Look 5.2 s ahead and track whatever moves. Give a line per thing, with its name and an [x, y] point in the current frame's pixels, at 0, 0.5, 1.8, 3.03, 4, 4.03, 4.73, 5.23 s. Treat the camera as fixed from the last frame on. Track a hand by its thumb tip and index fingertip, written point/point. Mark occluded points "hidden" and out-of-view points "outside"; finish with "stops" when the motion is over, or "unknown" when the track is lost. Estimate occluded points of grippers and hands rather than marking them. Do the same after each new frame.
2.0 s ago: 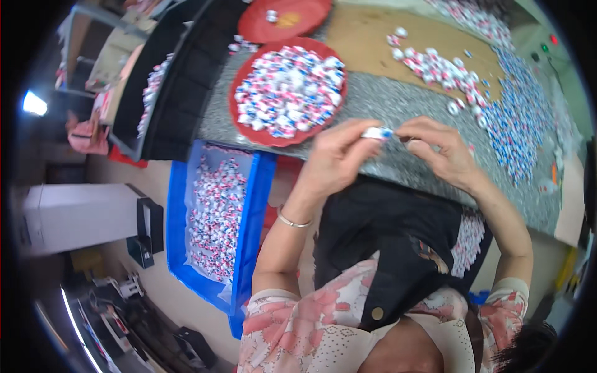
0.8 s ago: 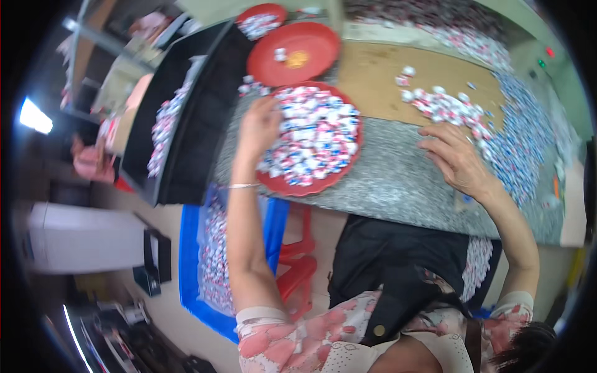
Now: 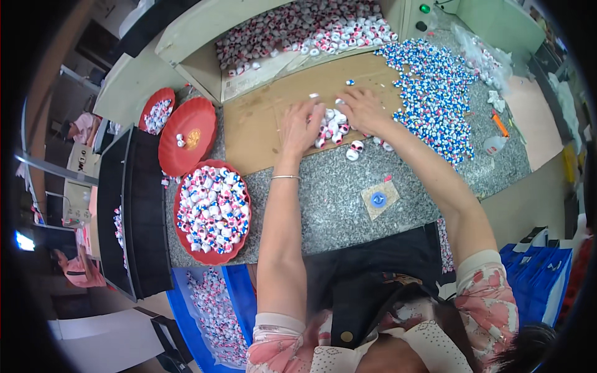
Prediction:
bunch of white and pink toy heads: [333, 127] [331, 155] [324, 155] stops
white and pink toy head: hidden [323, 225] hidden [336, 206] [334, 208] [337, 207] [350, 216] [356, 208]
left hand: [319, 110]/[314, 101] [308, 150]/[298, 133] [336, 216]/[329, 199] [339, 214]/[336, 194] [340, 221]/[334, 201] [340, 223]/[335, 203] [350, 230]/[345, 211] [356, 220]/[349, 203]
right hand: [340, 107]/[338, 94] [313, 117]/[308, 108] [359, 104]/[352, 96] [405, 157]/[400, 151] [413, 172]/[408, 165] [415, 178]/[411, 172] [393, 201]/[385, 195] [390, 198]/[383, 193]

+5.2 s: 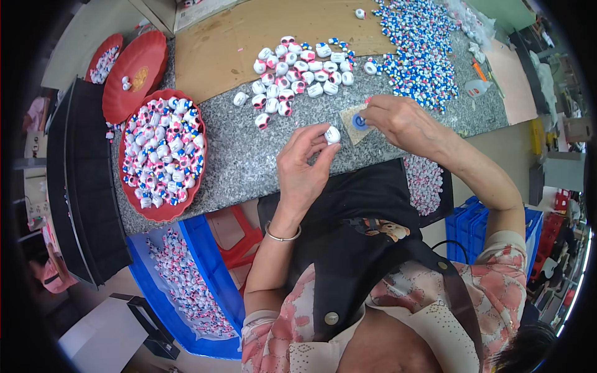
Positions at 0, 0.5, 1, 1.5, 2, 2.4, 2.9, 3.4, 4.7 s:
white and pink toy head: [332, 136] [357, 144] [272, 148] hidden hidden hidden hidden hidden hidden
small blue toy body: hidden [367, 139] [284, 144] hidden hidden hidden hidden hidden hidden
white and pink toy head: [262, 121] [262, 121] [262, 121] [262, 121] [308, 141] [312, 149] [340, 135] [355, 161] hidden
small blue toy body: hidden hidden hidden hidden [395, 124] [382, 124] [362, 124] [363, 160] hidden
left hand: [336, 146]/[329, 126] [357, 152]/[360, 134] [275, 155]/[275, 137] [259, 134]/[250, 119] [309, 155]/[308, 129] [317, 162]/[307, 135] [342, 143]/[336, 124] [354, 163]/[365, 153] [291, 118]/[289, 98]
right hand: [376, 123]/[367, 116] [374, 143]/[367, 134] [379, 128]/[372, 119] [402, 98]/[396, 92] [402, 125]/[399, 120] [375, 127]/[363, 124] [368, 128]/[363, 125] [367, 164]/[362, 158] [402, 129]/[396, 118]

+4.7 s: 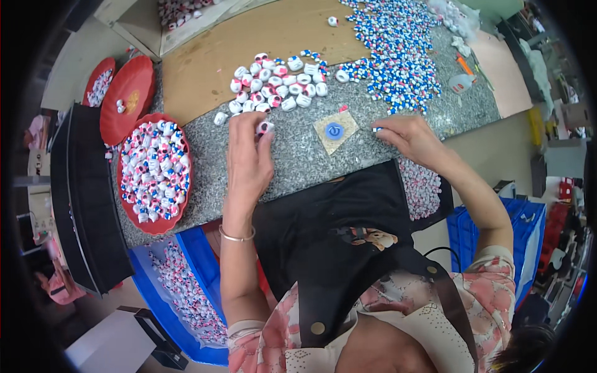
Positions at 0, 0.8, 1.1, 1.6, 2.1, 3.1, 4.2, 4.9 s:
white and pink toy head: [265, 128] [297, 166] [297, 162] [326, 151] [321, 171] hidden hidden hidden
small blue toy body: [378, 130] [341, 133] [339, 136] [336, 143] [329, 169] hidden hidden hidden
white and pink toy head: [247, 124] [247, 124] [247, 124] [247, 124] [247, 124] hidden [292, 166] [335, 166]
left hand: [268, 134]/[263, 116] [302, 177]/[301, 150] [306, 174]/[298, 147] [326, 159]/[320, 139] [321, 172]/[331, 161] [249, 129]/[253, 118] [300, 175]/[291, 153] [332, 168]/[340, 151]
right hand: [382, 135]/[374, 124] [352, 135]/[346, 126] [354, 131]/[344, 128] [342, 141]/[337, 137] [333, 173]/[328, 169] [386, 125]/[376, 116] [349, 131]/[343, 129] [349, 164]/[341, 161]

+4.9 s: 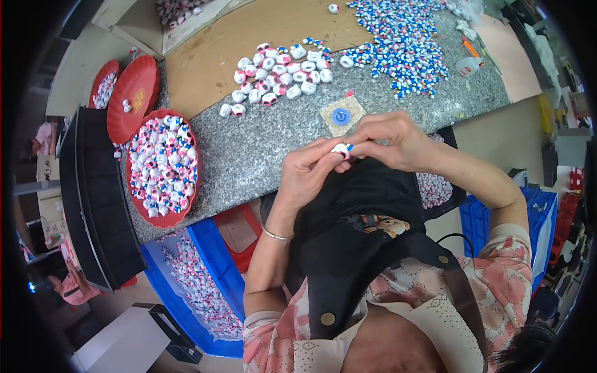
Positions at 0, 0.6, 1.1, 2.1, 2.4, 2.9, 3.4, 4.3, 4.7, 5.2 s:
white and pink toy head: [340, 151] [194, 152] hidden hidden hidden hidden hidden hidden hidden hidden
small blue toy body: [350, 147] [198, 143] hidden hidden hidden hidden hidden hidden hidden hidden
white and pink toy head: [225, 110] [225, 110] [247, 121] [305, 153] [309, 142] [340, 145] [328, 158] hidden hidden hidden
small blue toy body: hidden hidden hidden hidden hidden [349, 138] [338, 156] hidden hidden hidden
white and pink toy head: [238, 110] [238, 110] [238, 110] [238, 110] [238, 110] [238, 110] [238, 110] [243, 106] [299, 160] [311, 149]
left hand: [339, 153]/[347, 137] [201, 159]/[191, 144] [230, 123]/[229, 106] [311, 166]/[303, 139] [317, 151]/[306, 132] [337, 153]/[333, 130] [329, 165]/[334, 151] [246, 115]/[239, 104] [291, 164]/[297, 144] [318, 159]/[308, 136]
right hand: [355, 149]/[347, 146] [409, 104]/[401, 95] [404, 106]/[394, 102] [357, 115]/[353, 114] [356, 117]/[351, 115] [353, 142]/[345, 138] [358, 147]/[350, 140] [394, 105]/[390, 100] [352, 116]/[350, 110] [349, 117]/[346, 113]

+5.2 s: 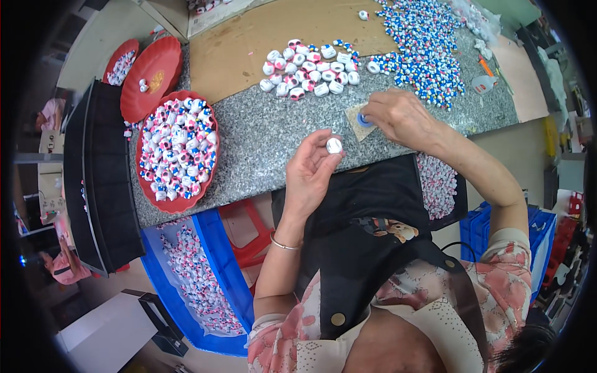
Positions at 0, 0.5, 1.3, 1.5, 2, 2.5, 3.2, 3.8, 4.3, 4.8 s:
white and pink toy head: [334, 145] [354, 136] [356, 144] [306, 149] hidden hidden hidden hidden hidden hidden
small blue toy body: hidden [365, 130] [360, 138] [317, 145] hidden hidden hidden hidden hidden hidden
white and pink toy head: [266, 85] [266, 85] [266, 85] [266, 85] [266, 85] [282, 108] [310, 150] [346, 130] [367, 148] [237, 137]
small blue toy body: hidden hidden hidden hidden hidden hidden hidden [367, 116] [373, 146] [241, 129]
left hand: [340, 157]/[332, 132] [357, 144]/[351, 125] [347, 140]/[364, 141] [312, 155]/[312, 139] [171, 150]/[159, 133] [288, 93]/[286, 81] [315, 159]/[312, 134] [350, 140]/[342, 120] [361, 147]/[371, 136] [239, 143]/[234, 127]
right hand: [373, 118]/[370, 114] [373, 130]/[365, 126] [364, 144]/[359, 142] [384, 137]/[377, 131] [401, 89]/[401, 86] [406, 111]/[401, 103] [375, 117]/[371, 113] [374, 118]/[369, 113] [378, 147]/[372, 141] [424, 114]/[418, 104]

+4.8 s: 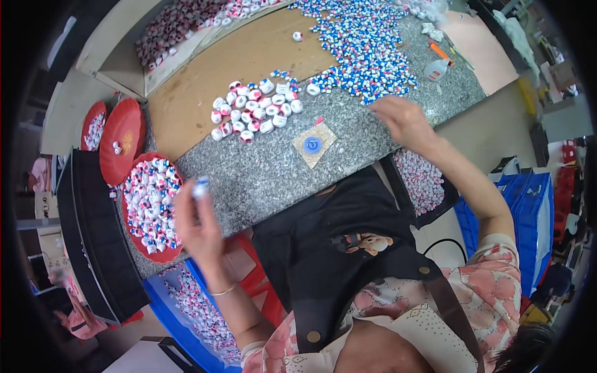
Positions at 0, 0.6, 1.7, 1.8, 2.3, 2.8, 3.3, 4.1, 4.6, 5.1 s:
white and pink toy head: [217, 134] [217, 134] [270, 185] [270, 182] [299, 163] [318, 182] [164, 201] hidden hidden hidden
small blue toy body: hidden hidden hidden hidden [315, 146] [324, 179] [164, 193] hidden hidden hidden
white and pink toy head: [226, 129] [226, 129] [226, 129] [226, 129] [226, 129] [226, 129] [226, 129] [224, 146] [268, 199] [289, 172]
small blue toy body: hidden hidden hidden hidden hidden hidden hidden [361, 134] [339, 137] [314, 140]
left hand: [204, 194]/[196, 181] [221, 162]/[212, 153] [273, 198]/[261, 173] [275, 194]/[262, 172] [304, 171]/[292, 157] [317, 184]/[326, 173] [168, 205]/[157, 195] [230, 151]/[223, 134] [276, 204]/[267, 184] [297, 179]/[285, 164]
right hand: [375, 121]/[366, 113] [370, 101]/[360, 99] [326, 140]/[319, 138] [327, 141]/[320, 140] [321, 146]/[317, 143] [326, 181]/[320, 179] [389, 108]/[383, 102] [366, 137]/[361, 129] [325, 140]/[319, 138] [322, 138]/[316, 134]

